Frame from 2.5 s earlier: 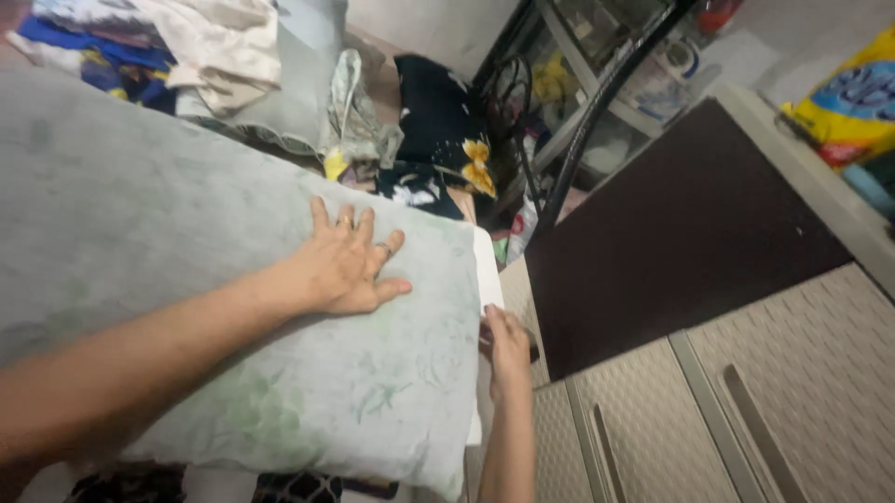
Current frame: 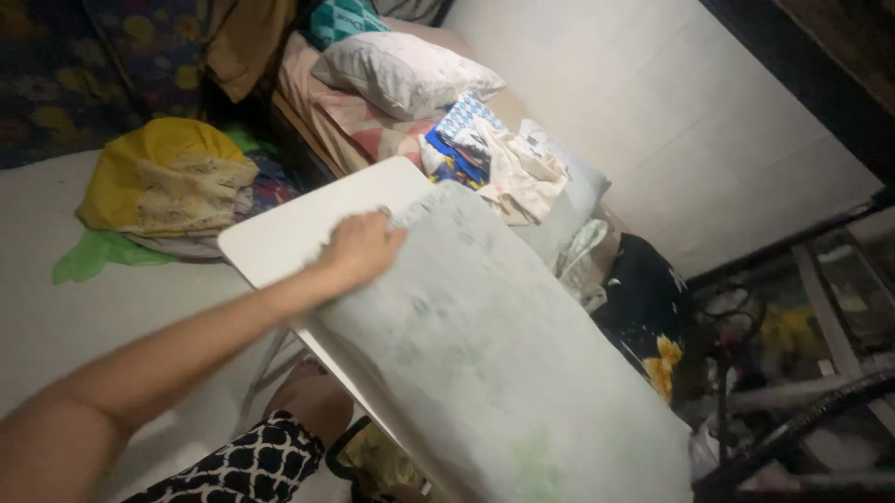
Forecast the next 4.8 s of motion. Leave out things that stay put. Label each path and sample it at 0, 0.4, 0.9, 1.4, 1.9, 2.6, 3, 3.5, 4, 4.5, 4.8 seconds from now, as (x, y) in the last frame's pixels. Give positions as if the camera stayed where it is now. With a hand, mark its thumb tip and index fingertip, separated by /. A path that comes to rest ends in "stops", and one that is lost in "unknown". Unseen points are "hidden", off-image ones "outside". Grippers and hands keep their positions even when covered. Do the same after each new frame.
pillow in pale green floral pillowcase: (510, 356) (526, 381) (531, 405) (522, 382) (515, 375) (541, 383) (532, 387) (525, 383) (519, 387) (555, 434) (553, 428)
left hand: (405, 230)/(381, 230) (420, 291)/(404, 278) (394, 278)/(368, 291) (379, 273)/(365, 287) (350, 334)/(347, 319) (361, 338)/(354, 344) (367, 339)/(362, 342) (405, 308)/(395, 309) (383, 301)/(371, 317) (398, 399)/(388, 412) (397, 389)/(383, 408)

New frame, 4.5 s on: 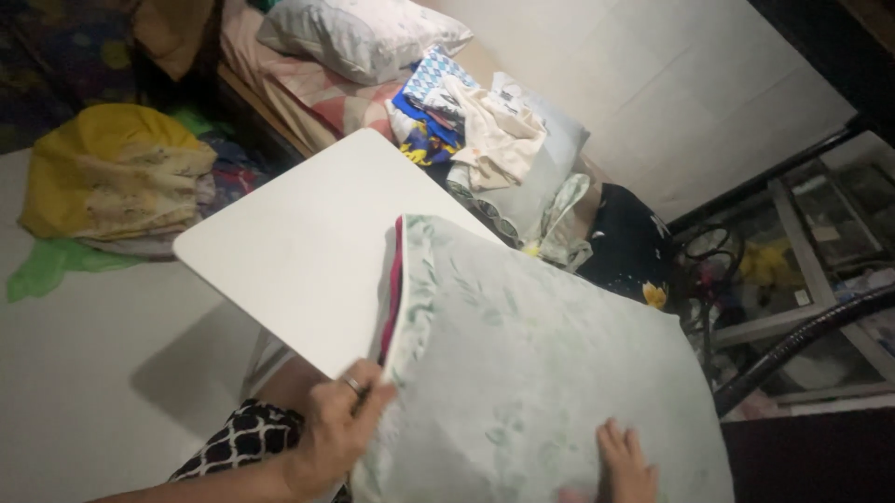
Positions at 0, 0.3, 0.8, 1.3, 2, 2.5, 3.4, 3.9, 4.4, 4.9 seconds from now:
pillow in pale green floral pillowcase: (545, 391) (541, 391) (540, 370) (537, 369) (541, 379) (544, 385) (545, 375) (563, 372) (555, 387) (561, 390)
left hand: (384, 379)/(375, 393) (382, 369)/(370, 390) (380, 347)/(382, 273) (399, 335)/(407, 313) (392, 345)/(398, 279) (390, 311)/(389, 279) (400, 308)/(397, 318) (409, 292)/(408, 295) (410, 302)/(407, 304) (463, 247)/(420, 249)
right hand: (564, 487)/(603, 427) (518, 391)/(561, 367) (419, 305)/(419, 291) (354, 307)/(343, 266) (433, 286)/(430, 274) (454, 320)/(475, 286) (398, 308)/(439, 247) (470, 303)/(487, 238) (433, 318)/(455, 253) (607, 335)/(630, 332)

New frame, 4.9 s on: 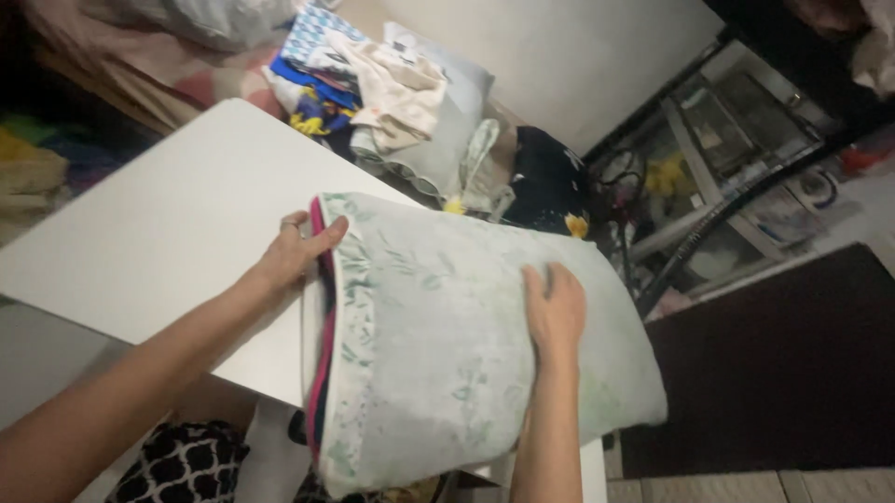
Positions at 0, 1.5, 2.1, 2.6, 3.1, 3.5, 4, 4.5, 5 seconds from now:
pillow in pale green floral pillowcase: (482, 335) (471, 341) (472, 337) (463, 334) (462, 351) (468, 354) (475, 343) (470, 338) (487, 350)
left hand: (348, 211)/(312, 224) (319, 223)/(309, 248) (310, 317)/(314, 277) (249, 359)/(238, 344) (282, 301)/(287, 305) (318, 233)/(315, 240) (331, 260)/(329, 261) (308, 251)/(313, 236) (377, 193)/(373, 184)
right hand: (518, 272)/(542, 265) (283, 342)/(267, 333) (298, 321)/(289, 313) (264, 327)/(247, 305) (263, 303)/(267, 295) (298, 231)/(336, 216) (317, 214)/(325, 199) (304, 229)/(305, 211) (426, 409)/(455, 364)

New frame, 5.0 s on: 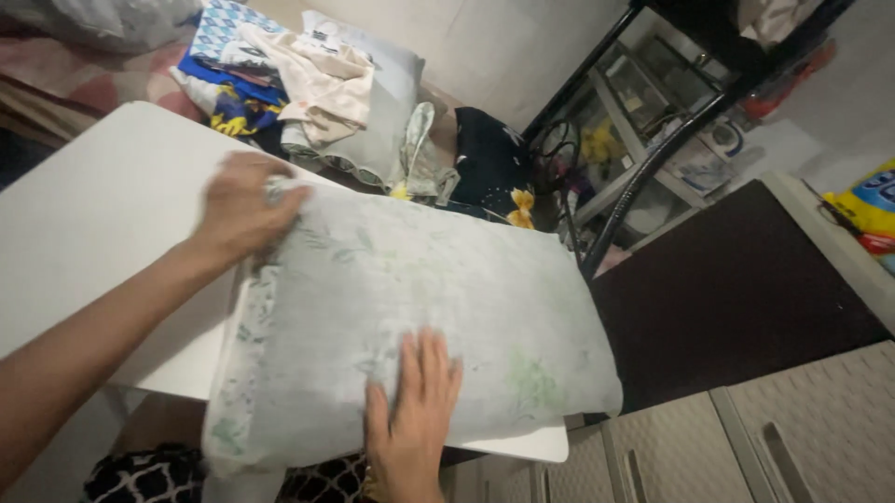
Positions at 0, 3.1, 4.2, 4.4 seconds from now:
pillow in pale green floral pillowcase: (427, 321) (405, 312) (425, 288) (423, 286)
left hand: (297, 183)/(292, 175) (334, 377)/(292, 308) (268, 205)/(256, 198) (269, 210)/(266, 202)

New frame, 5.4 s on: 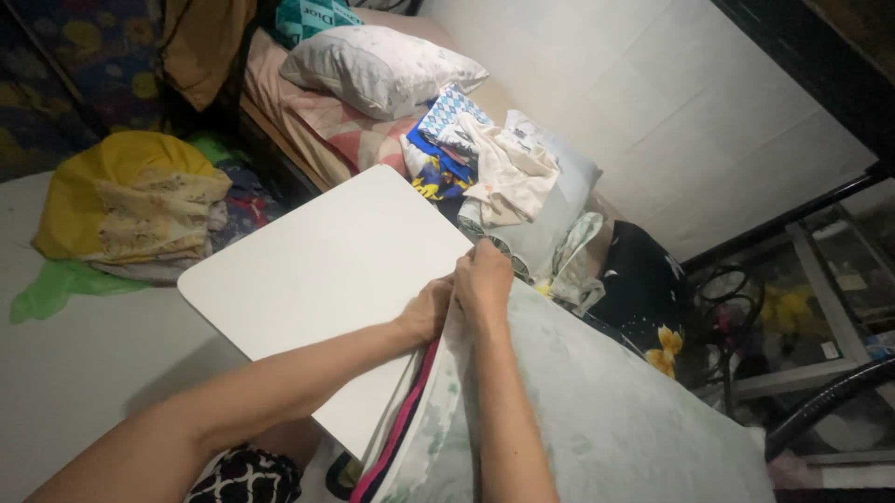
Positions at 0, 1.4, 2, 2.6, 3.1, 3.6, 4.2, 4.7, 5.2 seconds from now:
pillow in pale green floral pillowcase: (573, 419) (599, 458) (606, 458) (610, 463) (603, 456) (587, 450) (570, 436) (563, 428) (571, 428)
left hand: (465, 302)/(468, 308) (444, 372)/(448, 345) (469, 354)/(471, 356) (411, 406)/(409, 401) (411, 428)/(406, 424) (394, 421)/(388, 437) (466, 290)/(462, 280) (487, 281)/(479, 298) (494, 289)/(504, 277)
right hand: (472, 259)/(470, 261) (455, 388)/(461, 363) (453, 332)/(448, 319) (475, 320)/(478, 311) (471, 333)/(469, 323) (509, 322)/(530, 299) (458, 345)/(511, 305) (447, 361)/(497, 313) (447, 363)/(493, 316)

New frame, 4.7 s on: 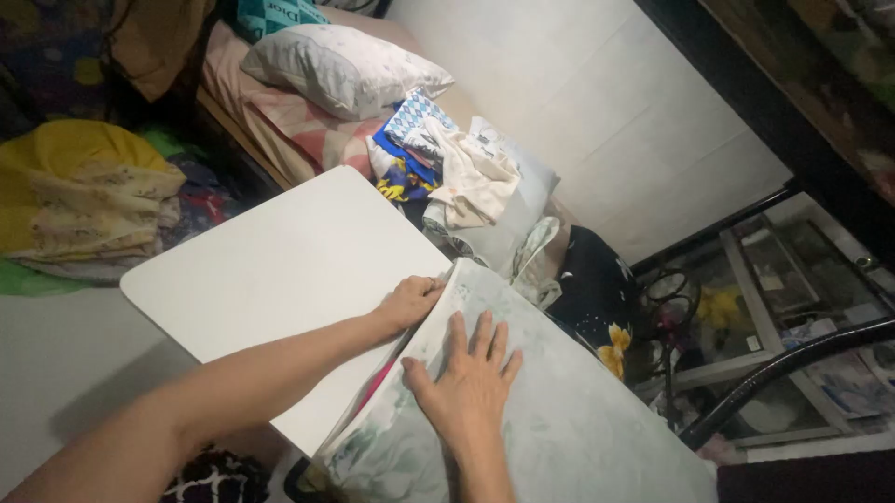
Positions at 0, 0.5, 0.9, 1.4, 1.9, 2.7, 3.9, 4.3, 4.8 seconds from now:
pillow in pale green floral pillowcase: (517, 426) (525, 427) (517, 416) (526, 406) (535, 409) (544, 398) (531, 404) stops
left hand: (447, 286)/(440, 303) (454, 294)/(464, 283) (449, 299)/(451, 297) (453, 291)/(455, 289) (461, 289)/(450, 263) (487, 254)/(490, 244) (467, 258)/(464, 255) (465, 247)/(466, 250) (467, 249)/(470, 241)
right hand: (408, 365)/(456, 318) (407, 367)/(453, 321) (423, 345)/(455, 316) (482, 262)/(487, 271) (495, 267)/(501, 266) (487, 268)/(511, 256) (463, 260)/(471, 253) (467, 252)/(474, 250) (464, 249)/(462, 252)

